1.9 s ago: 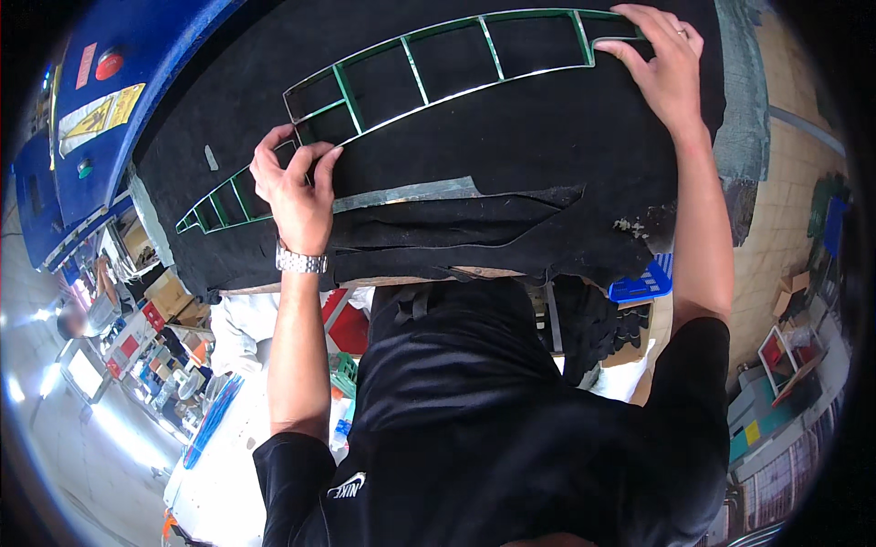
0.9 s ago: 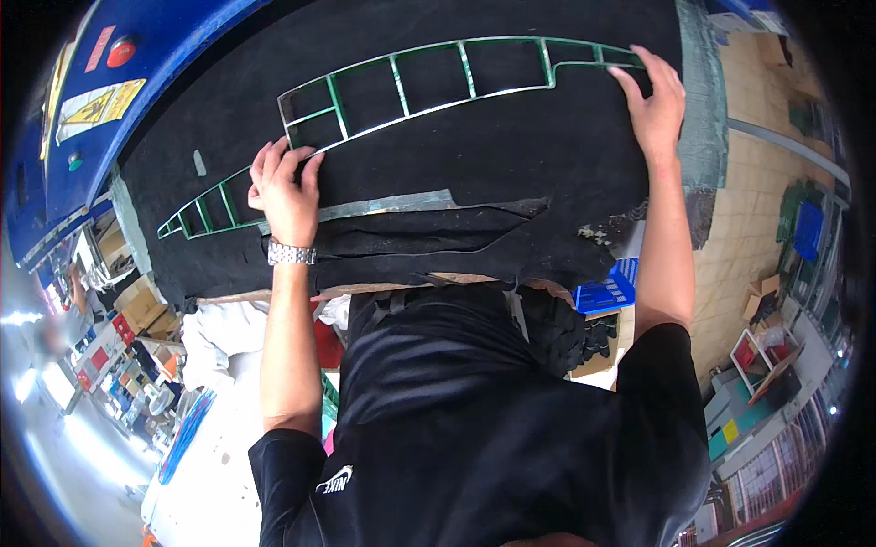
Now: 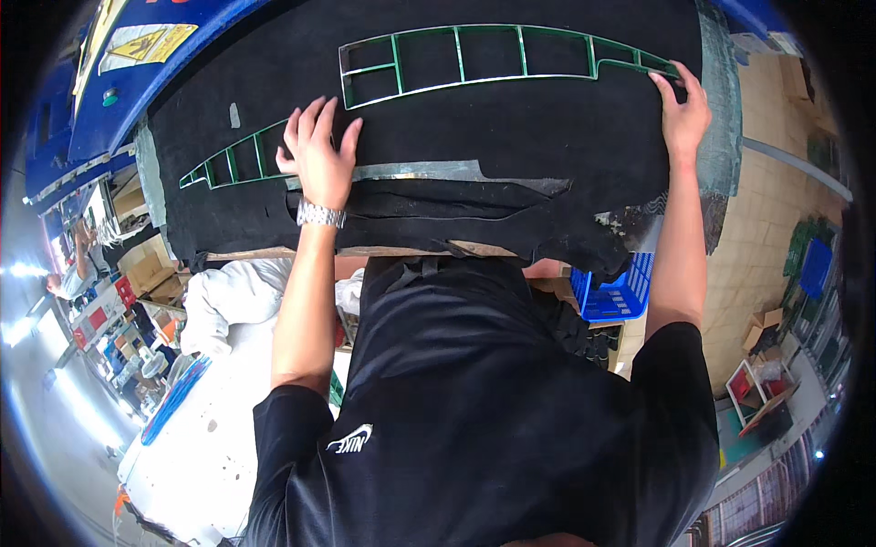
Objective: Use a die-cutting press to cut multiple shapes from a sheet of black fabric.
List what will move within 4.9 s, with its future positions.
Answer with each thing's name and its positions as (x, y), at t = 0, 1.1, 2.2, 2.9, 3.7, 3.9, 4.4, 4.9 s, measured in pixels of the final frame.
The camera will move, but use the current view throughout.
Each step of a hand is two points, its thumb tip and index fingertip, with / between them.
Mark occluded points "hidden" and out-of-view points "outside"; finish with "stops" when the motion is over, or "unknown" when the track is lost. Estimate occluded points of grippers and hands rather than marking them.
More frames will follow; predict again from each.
green metal cutting die: (490, 52) (493, 21) hidden hidden (498, 144) stops
green metal cutting die: (249, 159) (249, 159) (249, 159) (249, 159) (262, 193) (269, 176) (262, 156) (270, 163)
sliding cutting board covered with black fabric: (431, 116) (431, 116) (359, 63) (375, 49) (428, 126) stops
left hand: (358, 125)/(336, 102) (364, 229)/(342, 208) (341, 140)/(339, 122) (360, 164)/(345, 144) (301, 197)/(307, 187) (317, 178)/(326, 178) (245, 322)/(235, 303) (225, 321)/(212, 286)
right hand: (654, 76)/(671, 64) (659, 60)/(671, 45) (481, 152)/(484, 130) (475, 165)/(485, 148) (332, 192)/(308, 155) (316, 173)/(312, 142) (332, 176)/(305, 149) (204, 224)/(212, 240)

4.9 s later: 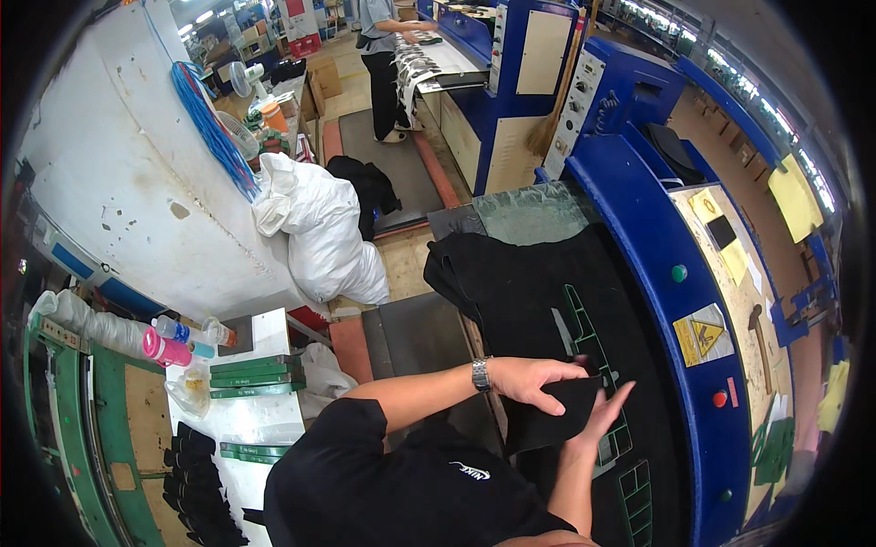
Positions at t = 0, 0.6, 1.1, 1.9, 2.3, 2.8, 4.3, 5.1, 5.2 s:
green metal cutting die: (638, 506) (638, 506) (633, 503) (587, 544) (598, 519) (600, 511) stops
tapered black fabric piece: (554, 414) (566, 400) (579, 400) (579, 400) (579, 400) (579, 400) (588, 391) (644, 332) (651, 330)
tapered black fabric piece: hidden hidden hidden (618, 504) (695, 472) (654, 424) (592, 386) (646, 326) (652, 323)
left hand: (559, 413)/(586, 391) (498, 415)/(503, 406) (521, 394)/(523, 384) (619, 465)/(624, 455) (707, 469)/(711, 460) (694, 393)/(690, 382) (536, 384)/(538, 366) (619, 373)/(630, 364) (618, 379)/(626, 370)
right hand: (629, 381)/(590, 365) (652, 357)/(641, 369) (621, 519)/(652, 495) outside/(623, 544) (609, 542)/(638, 521) (632, 484)/(631, 480) (645, 353)/(658, 354) (700, 299)/(706, 281) (709, 293)/(714, 273)

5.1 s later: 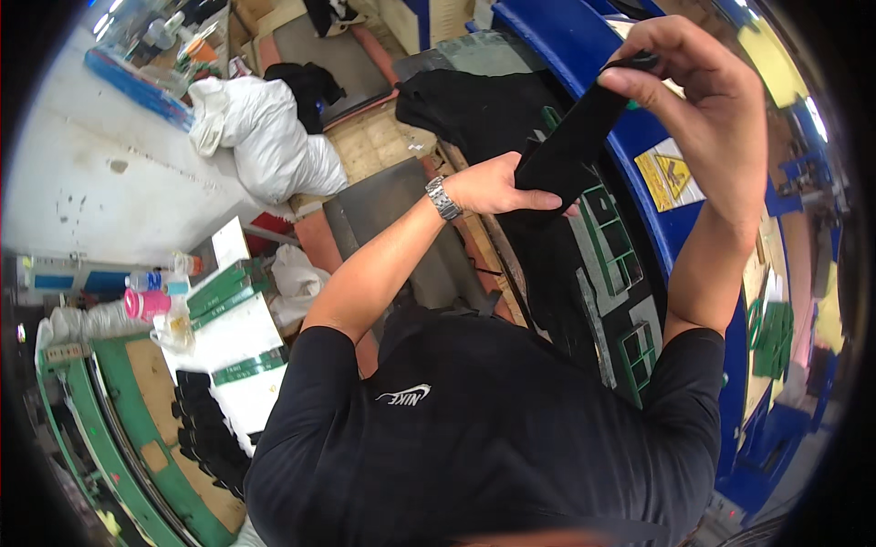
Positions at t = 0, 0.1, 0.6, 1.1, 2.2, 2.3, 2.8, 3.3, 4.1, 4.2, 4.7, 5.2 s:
tapered black fabric piece: (568, 148) (575, 144) (419, 188) (260, 340) (267, 438) stops
tapered black fabric piece: (572, 142) (578, 140) (413, 187) (255, 339) (267, 438) stops
left hand: (557, 209)/(571, 200) (556, 216)/(569, 208) (410, 286)/(412, 281) (308, 391)/(313, 383) (344, 425)/(352, 422) (348, 426)/(357, 423) (391, 420)/(395, 418) (333, 437)/(331, 433) (358, 370)/(357, 367) (362, 358)/(362, 355) (394, 302)/(392, 298) (378, 245)/(379, 246)
right hand: (622, 81)/(623, 54) (631, 67)/(626, 35) (469, 6)/outside (185, 211)/(185, 202) (235, 432)/(228, 429) (244, 431)/(237, 429) (328, 350)/(326, 345) (362, 301)/(368, 292) (518, 301)/(520, 296) (542, 283)/(544, 278) (564, 280)/(573, 273) (570, 286)/(587, 283)

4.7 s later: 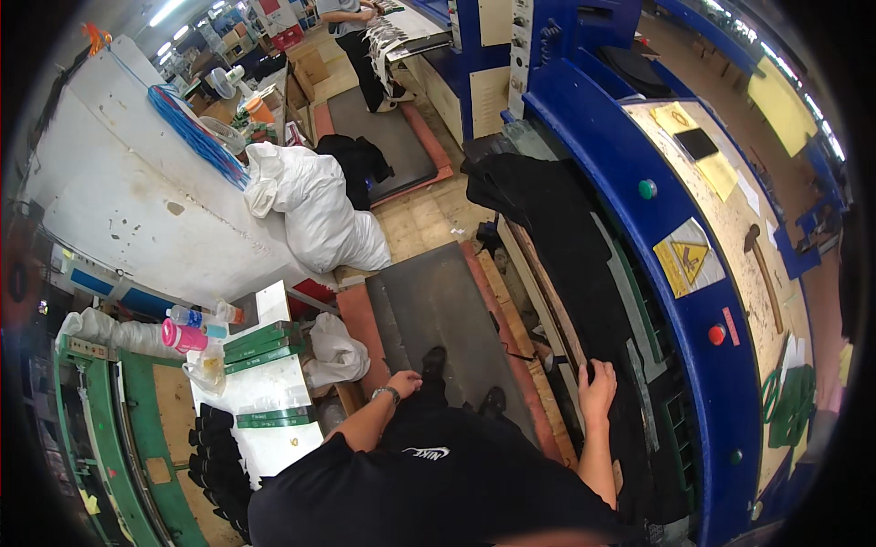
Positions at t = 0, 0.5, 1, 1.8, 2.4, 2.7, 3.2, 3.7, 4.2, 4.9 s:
left hand: (422, 380)/(421, 376) (412, 326)/(413, 327) (398, 337)/(398, 340) stops
right hand: (583, 368)/(593, 360) (590, 373)/(607, 369) (598, 373)/(610, 365) (601, 372)/(611, 366) (601, 375)/(611, 369) (598, 374)/(614, 368) (601, 374)/(609, 368) (591, 380)/(605, 375) (577, 388)/(590, 384) (573, 389)/(589, 385)

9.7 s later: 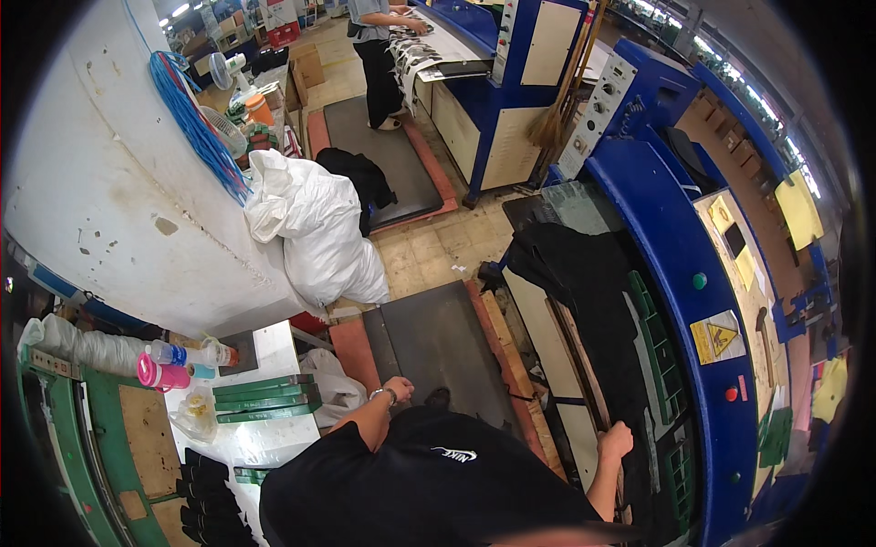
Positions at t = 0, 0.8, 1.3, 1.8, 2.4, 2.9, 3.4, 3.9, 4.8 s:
green metal cutting die: (680, 490) (680, 490) (680, 490) (680, 490) (680, 490) (680, 490) (671, 488) (654, 490) (740, 451)
green metal cutting die: (657, 346) (657, 346) (657, 346) (657, 346) (657, 346) (657, 346) (635, 361) (629, 358) (604, 344)
left hand: (415, 387)/(413, 387) (414, 387)/(412, 386) (413, 387)/(412, 387) (414, 389)/(413, 389) (470, 378)/(472, 377) (588, 404)/(591, 400) (642, 337)/(636, 349) (632, 342)/(628, 353) (612, 350)/(615, 354)

